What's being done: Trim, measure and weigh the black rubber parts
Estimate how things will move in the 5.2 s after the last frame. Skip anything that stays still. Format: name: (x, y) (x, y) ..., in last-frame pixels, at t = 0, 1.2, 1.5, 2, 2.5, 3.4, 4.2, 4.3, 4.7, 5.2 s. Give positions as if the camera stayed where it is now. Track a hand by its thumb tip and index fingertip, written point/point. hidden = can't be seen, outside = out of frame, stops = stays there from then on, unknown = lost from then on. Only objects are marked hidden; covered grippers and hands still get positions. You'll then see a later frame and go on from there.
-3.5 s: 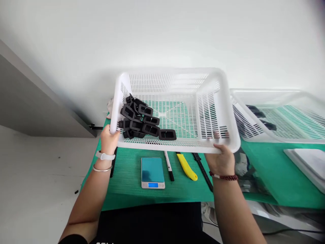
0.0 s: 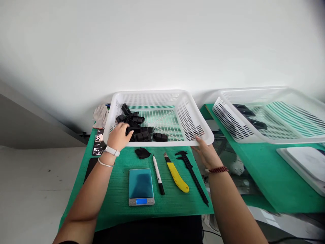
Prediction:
black rectangular rubber part: (160, 137) (154, 133) (152, 132) (154, 131) (143, 182) stops
left hand: (130, 128)/(128, 125) (123, 130)/(124, 132) (124, 128)/(124, 132) (138, 146)/(134, 132) (138, 189)/(138, 172) unknown

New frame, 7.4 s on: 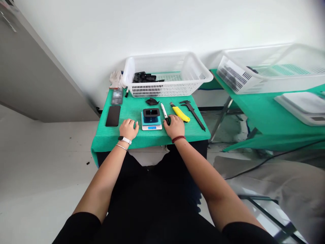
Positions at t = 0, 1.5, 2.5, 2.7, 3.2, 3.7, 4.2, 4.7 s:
left hand: (137, 123)/(136, 125) (136, 123)/(135, 124) (151, 158)/(151, 160) (156, 161)/(155, 161) (149, 118)/(148, 102) (151, 119)/(149, 103) (150, 119)/(148, 104) (147, 118)/(147, 102)
right hand: (165, 120)/(168, 116) (168, 120)/(170, 116) (170, 121)/(167, 117) (169, 121)/(167, 118) (169, 121)/(168, 116) (169, 122)/(168, 116) (172, 98)/(169, 98) (175, 111)/(181, 108)

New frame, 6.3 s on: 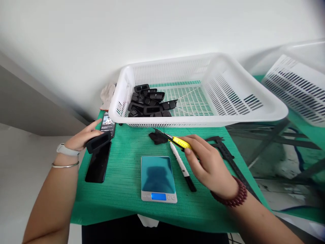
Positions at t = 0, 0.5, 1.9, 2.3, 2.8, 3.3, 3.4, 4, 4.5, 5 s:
black rectangular rubber part: (99, 142) (107, 146) (134, 143) (138, 144) (143, 150) (142, 149) stops
yellow utility knife: (180, 142) (182, 143) (170, 156) (172, 155) (175, 149) (177, 149) (172, 156) (174, 153) (172, 152) (169, 159)
left hand: (107, 131)/(107, 121) (115, 136)/(115, 128) (138, 135)/(135, 132) (137, 133)/(138, 131) (138, 135)/(143, 137) (136, 134)/(142, 137) stops
right hand: (185, 148)/(174, 139) (178, 145)/(176, 143) (169, 158)/(170, 156) (168, 158)/(170, 153) (170, 152)/(174, 150) (171, 154)/(174, 150) (168, 157)/(172, 153) (168, 157)/(171, 153) (168, 155)/(171, 152) (166, 160)/(169, 156)

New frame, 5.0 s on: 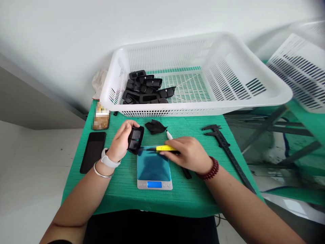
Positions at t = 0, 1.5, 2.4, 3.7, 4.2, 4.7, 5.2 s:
yellow utility knife: (165, 148) (167, 147) (173, 142) (170, 145) (169, 147) (169, 145) (170, 144)
left hand: (129, 122)/(137, 127) (130, 124)/(135, 126) (133, 127)/(139, 126) (136, 135)/(140, 119) (137, 136)/(141, 120) (138, 136)/(141, 120) (139, 138)/(142, 122)
right hand: (162, 150)/(165, 146) (164, 149)/(167, 145) (167, 145)/(170, 141) (166, 148)/(168, 143) stops

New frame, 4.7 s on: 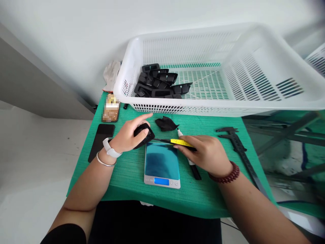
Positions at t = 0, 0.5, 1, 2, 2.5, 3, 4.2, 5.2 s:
black rectangular rubber part: (144, 135) (145, 136) (145, 136) (143, 139) (143, 144) (146, 131) (145, 139) (143, 137)
yellow utility knife: (180, 142) (181, 142) (181, 141) (183, 142) (183, 141) (190, 136) (184, 142) (181, 145)
left hand: (149, 130)/(154, 114) (150, 132)/(155, 116) (151, 132)/(155, 117) (150, 134)/(156, 125) (151, 138)/(158, 130) (152, 140)/(148, 124) (147, 131)/(141, 133) (149, 131)/(139, 132)
right hand: (176, 147)/(179, 142) (177, 145)/(180, 142) (177, 145)/(180, 142) (177, 145)/(180, 143) (178, 145)/(180, 142) (183, 139)/(185, 137) (177, 145)/(180, 142) (175, 148)/(176, 143)

